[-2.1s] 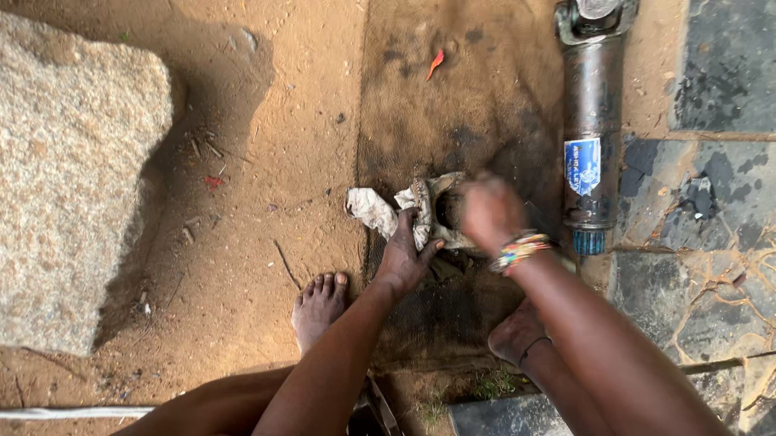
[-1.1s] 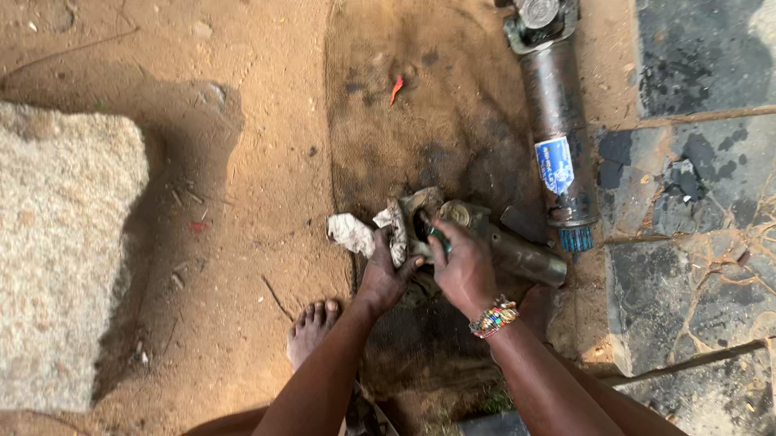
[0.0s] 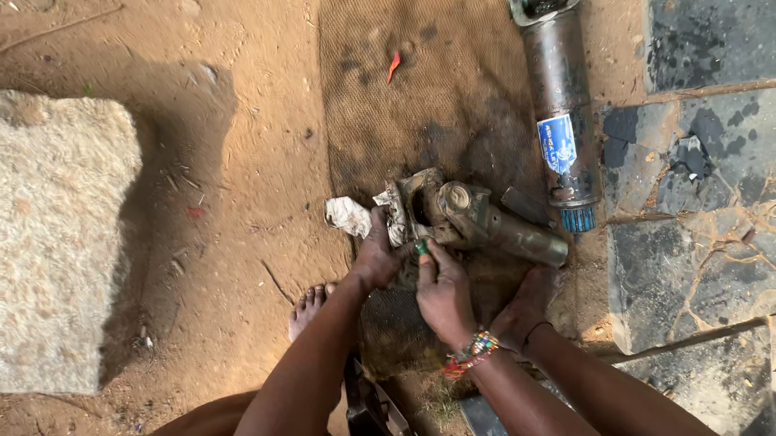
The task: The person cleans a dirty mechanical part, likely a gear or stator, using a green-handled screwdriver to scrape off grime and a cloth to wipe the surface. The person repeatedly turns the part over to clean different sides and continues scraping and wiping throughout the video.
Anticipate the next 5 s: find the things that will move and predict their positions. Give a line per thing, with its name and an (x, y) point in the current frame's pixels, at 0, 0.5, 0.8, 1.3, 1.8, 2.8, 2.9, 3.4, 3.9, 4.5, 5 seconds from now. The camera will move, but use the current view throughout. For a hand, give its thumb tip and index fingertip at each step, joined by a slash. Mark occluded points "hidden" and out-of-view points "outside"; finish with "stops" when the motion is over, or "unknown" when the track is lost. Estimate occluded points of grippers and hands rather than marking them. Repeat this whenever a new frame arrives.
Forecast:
green-handled screwdriver: (421, 246) (412, 235) (415, 237) (419, 228) (436, 222) (425, 229) (417, 242) (477, 193) (494, 157) stops
left hand: (412, 249)/(379, 202) (414, 241)/(376, 197) (414, 247)/(376, 199) (409, 253)/(376, 200) (415, 247)/(371, 202) (414, 246)/(369, 202) (417, 245)/(368, 202) (413, 243)/(373, 201) (426, 227)/(384, 203) (392, 177)/(379, 198) (395, 175)/(387, 197)
right hand: (425, 253)/(428, 237) (411, 248)/(416, 224) (414, 242)/(417, 221) (426, 221)/(419, 213) (442, 240)/(443, 216) (426, 248)/(429, 220) (425, 250)/(429, 225) (484, 203)/(478, 185) (510, 156)/(499, 147) (509, 170)/(501, 161) (508, 159)/(498, 153)

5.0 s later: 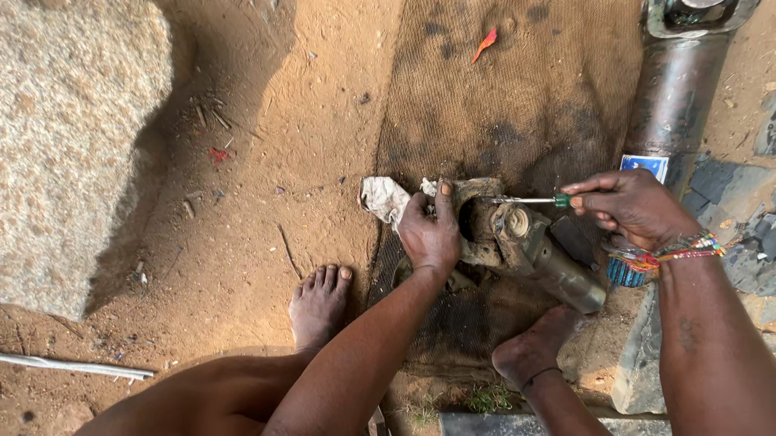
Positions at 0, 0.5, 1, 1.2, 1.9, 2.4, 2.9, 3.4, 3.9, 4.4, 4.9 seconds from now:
grimy metal universal joint yoke: (519, 239) (519, 238) (476, 214) (497, 223) (508, 235) (541, 205) (540, 199) (536, 196) (528, 198) (528, 208) (524, 205)
green-handled screwdriver: (560, 201) (528, 193) (501, 230) (491, 244) (509, 304) (550, 253) (543, 236) (535, 218) (539, 219) (542, 239) (547, 225)
left hand: (448, 184)/(427, 199) (449, 184)/(423, 196) (442, 174)/(416, 182) (440, 179)/(423, 188) (454, 216)/(426, 219) (524, 121)/(472, 132) (516, 146)/(473, 129) (510, 138)/(475, 127) (490, 124)/(458, 125) (520, 126)/(493, 110) (513, 129)/(488, 111)
right hand: (576, 204)/(566, 192) (534, 195)/(531, 183) (490, 219)/(489, 212) (496, 250)/(505, 269) (508, 316)/(521, 299) (568, 272)/(562, 259) (591, 211)/(588, 215) (543, 224)/(536, 216) (551, 227)/(540, 219) (545, 244)/(540, 231) (557, 230)/(548, 223)

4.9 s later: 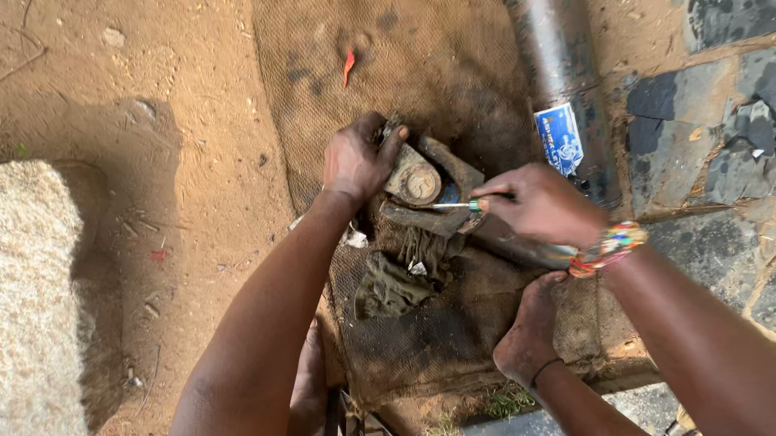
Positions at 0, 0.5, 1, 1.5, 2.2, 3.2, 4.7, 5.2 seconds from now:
grimy metal universal joint yoke: (447, 194) (449, 199) (451, 197) (449, 193) (448, 203) (431, 203) (462, 202) (462, 202)
green-handled screwdriver: (473, 206) (468, 218) (476, 219) (473, 220) (478, 222) hidden (474, 318) (468, 307)
dirty white and olive rag bundle: (390, 269) (390, 269) (390, 269) (390, 269) (390, 269) (390, 269) (339, 233) (324, 221)
left hand: (403, 132)/(382, 123) (406, 134)/(384, 126) (402, 131)/(382, 124) (402, 126)/(381, 123) (398, 134)/(379, 130) (397, 140)/(375, 133) (316, 227)/(305, 219) (380, 255)/(374, 248)
right hand: (481, 208)/(476, 203) (467, 227)/(471, 221) (468, 223)/(473, 219) (462, 222)/(469, 216) (480, 238)/(490, 225) (467, 190)/(473, 198) (457, 307)/(467, 291) (461, 322)/(474, 320)

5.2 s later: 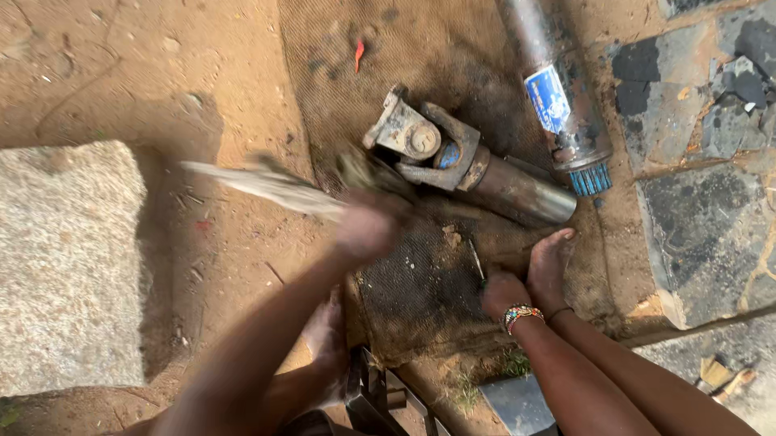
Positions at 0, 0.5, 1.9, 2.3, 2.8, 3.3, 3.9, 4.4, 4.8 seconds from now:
grimy metal universal joint yoke: (458, 160) (458, 160) (431, 164) (465, 173) (453, 206) (466, 182) (464, 209) (472, 186) (443, 171)
green-handled screwdriver: (481, 274) (480, 292) (499, 287) (499, 287) (499, 287) (499, 287) (479, 265) (465, 250) (554, 244)
dirty white and olive rag bundle: (330, 191) (311, 194) (171, 140) stops
left hand: (387, 224)/(382, 220) (269, 181)/(267, 189) (341, 166)/(310, 166) (460, 187)/(430, 153) (396, 132)/(386, 106) (480, 171)/(459, 104) (462, 188)/(464, 128) (457, 160)/(430, 115) (417, 149)/(400, 104)
right hand: (482, 295)/(496, 294) (476, 305)/(491, 295) (471, 149)/(408, 123) (419, 163)/(385, 152) (492, 106)/(475, 112) (515, 151)/(499, 120) (495, 216)/(479, 173) (457, 268)/(461, 263) (533, 218)/(534, 196)

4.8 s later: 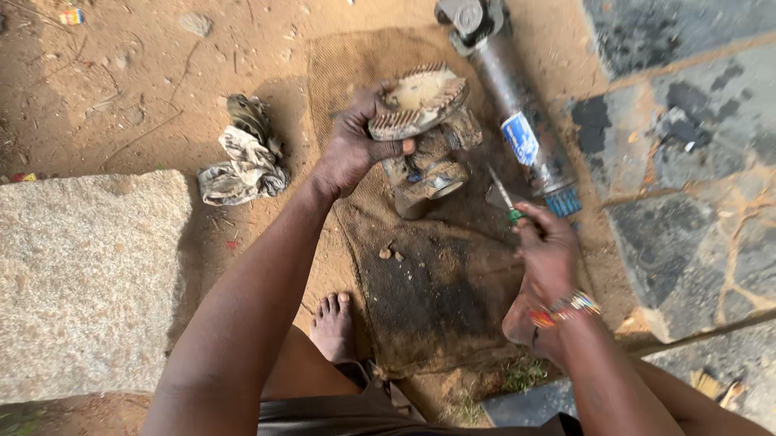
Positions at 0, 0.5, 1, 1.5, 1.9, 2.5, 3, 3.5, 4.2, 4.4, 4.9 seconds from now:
grimy metal universal joint yoke: (427, 145) (425, 154) (431, 150) (444, 157) (436, 159) (446, 155) (438, 145) (428, 130) (429, 147) (431, 146) (438, 141)
green-handled screwdriver: (514, 214) (467, 191) (480, 183) (484, 221) (498, 231) (468, 220) (438, 197) (442, 202) (447, 209) (452, 201) (451, 201)
left hand: (415, 150)/(403, 120) (409, 169)/(410, 131) (414, 166)/(416, 130) (424, 167)/(426, 101) (412, 158)/(412, 113) (425, 172)/(430, 131) (417, 169)/(428, 120) (415, 151)/(419, 101) (417, 163)/(420, 121) (417, 162)/(418, 121) (414, 155)/(418, 112)
right hand: (514, 229)/(514, 212) (488, 190)/(482, 177) (502, 189)/(496, 176) (520, 212)/(515, 187) (521, 214)/(513, 192) (502, 207)/(499, 190) (481, 201)/(477, 183) (455, 176)/(453, 160) (477, 192)/(473, 173) (485, 196)/(483, 172) (481, 193)/(477, 166)

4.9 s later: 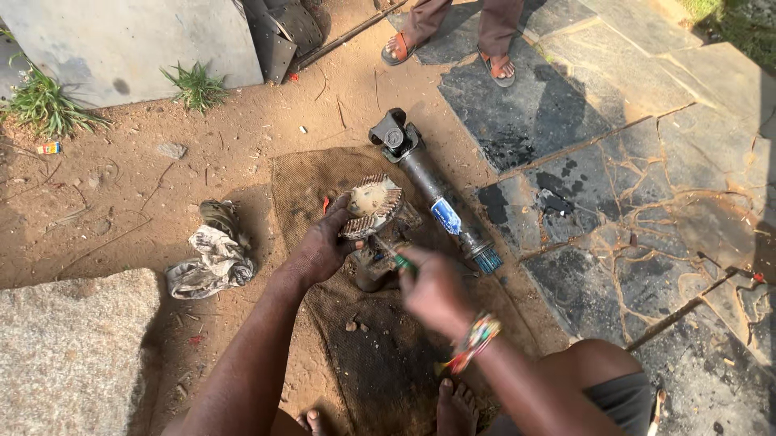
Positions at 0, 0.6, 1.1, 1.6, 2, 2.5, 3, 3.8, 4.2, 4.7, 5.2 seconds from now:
green-handled screwdriver: (399, 260) (433, 245) (416, 272) (431, 245) (418, 258) (421, 266) (435, 268) (448, 249) (427, 243) (437, 243) (428, 247)
left hand: (362, 245)/(361, 214) (367, 250)/(364, 217) (370, 250)/(366, 216) stops
right hand: (417, 267)/(409, 248) (431, 262)/(420, 258) (429, 272)/(424, 259) (430, 262)/(424, 248) (422, 268)/(418, 253) (426, 273)/(423, 262) (441, 278)/(437, 266) (451, 263)/(448, 255) (454, 254)/(436, 244) (455, 252)/(444, 243) (436, 256)/(427, 245)

